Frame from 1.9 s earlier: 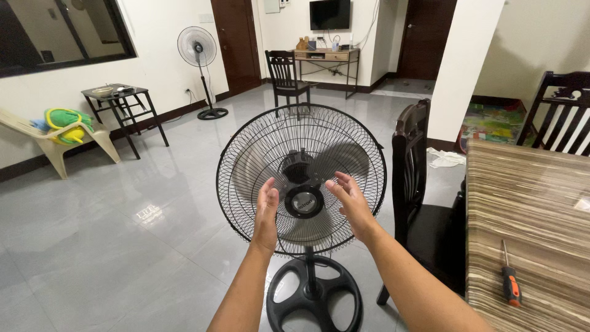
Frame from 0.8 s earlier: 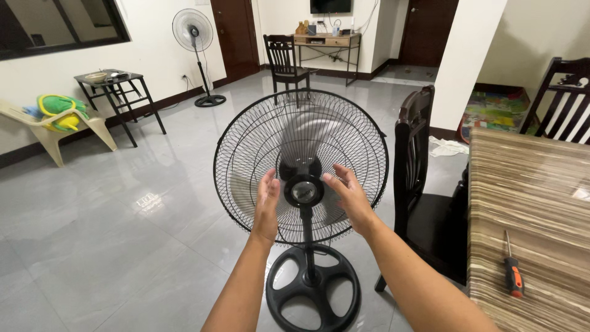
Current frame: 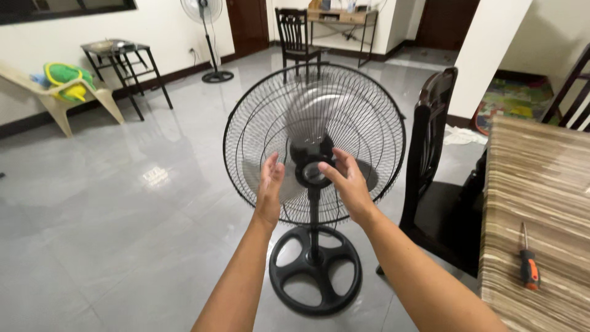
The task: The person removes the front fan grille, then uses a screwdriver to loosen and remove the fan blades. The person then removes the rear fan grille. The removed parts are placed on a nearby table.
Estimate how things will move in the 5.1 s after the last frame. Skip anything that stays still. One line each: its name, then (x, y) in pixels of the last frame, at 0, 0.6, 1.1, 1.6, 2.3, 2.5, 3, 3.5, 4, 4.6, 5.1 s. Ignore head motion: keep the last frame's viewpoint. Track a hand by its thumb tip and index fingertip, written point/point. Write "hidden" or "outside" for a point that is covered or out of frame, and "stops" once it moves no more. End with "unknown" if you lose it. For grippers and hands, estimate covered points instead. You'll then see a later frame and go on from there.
left hand: (278, 165)/(276, 152) (236, 184)/(229, 183) (232, 201)/(239, 199) (230, 193)/(239, 193) (234, 201)/(240, 199) (236, 200)/(240, 197) (277, 186)/(268, 172) (313, 182)/(289, 159) (322, 190)/(297, 160) (316, 198)/(295, 163) (311, 201)/(293, 168)
right hand: (323, 165)/(335, 149) (293, 175)/(303, 156) (264, 186)/(276, 162) (269, 184)/(278, 162) (272, 186)/(280, 163) (273, 186)/(281, 164) (283, 187)/(289, 167) (321, 176)/(326, 159) (321, 178)/(330, 158) (313, 178)/(329, 156) (309, 186)/(326, 162)

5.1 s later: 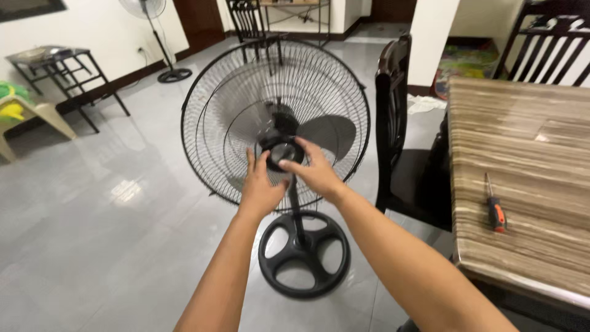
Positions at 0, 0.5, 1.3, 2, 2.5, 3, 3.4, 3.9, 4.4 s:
left hand: (288, 181)/(265, 150) (276, 182)/(250, 155) (212, 145)/(191, 131) (180, 106)/(185, 105) (179, 105)/(181, 110) (272, 83)/(236, 44) (283, 96)/(242, 39) (284, 99)/(245, 44) (291, 99)/(254, 38)
right hand: (284, 165)/(297, 139) (287, 161)/(302, 137) (309, 130)/(323, 105) (262, 80)/(270, 42) (253, 57)/(263, 35) (273, 36)/(275, 42) (274, 36)/(288, 46) (271, 36)/(284, 28) (241, 34)/(248, 33)

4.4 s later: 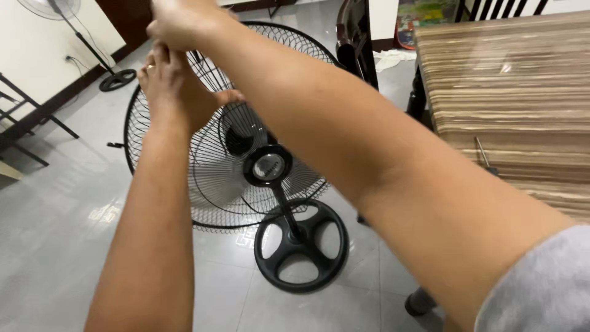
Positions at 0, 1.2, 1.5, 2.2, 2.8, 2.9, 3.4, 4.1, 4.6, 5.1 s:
black wire front fan grille: (263, 157) (263, 157) (263, 157) (263, 157) (263, 157) (263, 157) (263, 157) (263, 157) (247, 145) (234, 161)
left hand: (243, 97)/(173, 27) (230, 96)/(161, 32) (233, 98)/(161, 36) (234, 98)/(163, 35) (233, 102)/(166, 42) (233, 101)/(166, 41) (232, 101)/(168, 38) (126, 141)/(96, 165) (126, 175)/(129, 176) (67, 230)/(87, 217)
right hand: (157, 24)/(168, 21) (334, 63)/(326, 62) (331, 52)/(333, 67) (347, 128)/(344, 133) (343, 148)/(334, 154) (343, 151)/(334, 154) (345, 145)/(338, 147) (300, 101)/(332, 56) (319, 85)/(347, 63) (367, 84)/(359, 89)

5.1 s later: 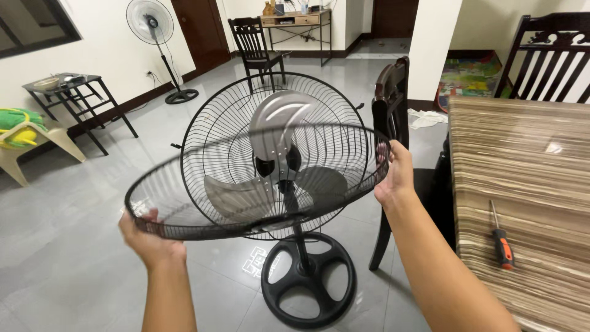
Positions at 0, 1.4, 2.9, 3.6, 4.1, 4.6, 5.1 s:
black wire front fan grille: (263, 184) (446, 160) (545, 174) (539, 159) stops
left hand: (121, 214)/(137, 207) (329, 165)/(324, 150) (510, 187)/(495, 173) (509, 181)/(459, 159) (280, 191)/(261, 175) (271, 206)/(262, 189) (273, 187)/(265, 176)
right hand: (388, 142)/(381, 145) outside outside (561, 175)/outside (309, 193)/(334, 166) (307, 208)/(321, 188) (513, 250)/(537, 246)

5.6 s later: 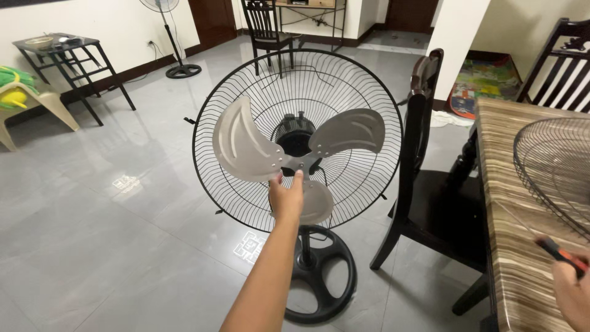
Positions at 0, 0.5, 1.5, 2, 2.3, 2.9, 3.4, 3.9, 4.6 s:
orange and black screwdriver: (544, 242) (338, 122) (347, 131) (326, 118) (324, 117) (324, 118) (325, 111) (325, 118) (311, 116)
left hand: (298, 171)/(281, 173) (305, 168)/(308, 162) (309, 173)/(299, 165) (306, 173)/(298, 161) (301, 181)/(289, 174) (298, 167)/(300, 163) stops
right hand: (558, 255)/(562, 258) (343, 123)/(343, 117) (354, 133)/(354, 125) (330, 124)/(331, 104) (325, 128)/(330, 111) (325, 124)/(328, 102) (322, 116)/(326, 89) (320, 118)/(326, 91) (307, 114)/(309, 91)

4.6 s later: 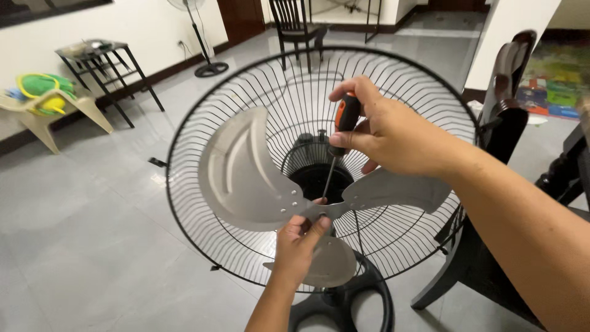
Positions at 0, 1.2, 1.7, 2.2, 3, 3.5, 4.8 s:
orange and black screwdriver: (339, 143) (332, 145) (333, 146) (332, 138) (328, 138) (325, 142) (317, 146)
right hand: (332, 139)/(337, 97) (333, 136)/(320, 95) (331, 136)/(317, 98) (328, 129)/(314, 88) (324, 135)/(303, 89) (321, 135)/(306, 112) (308, 120)/(300, 97)

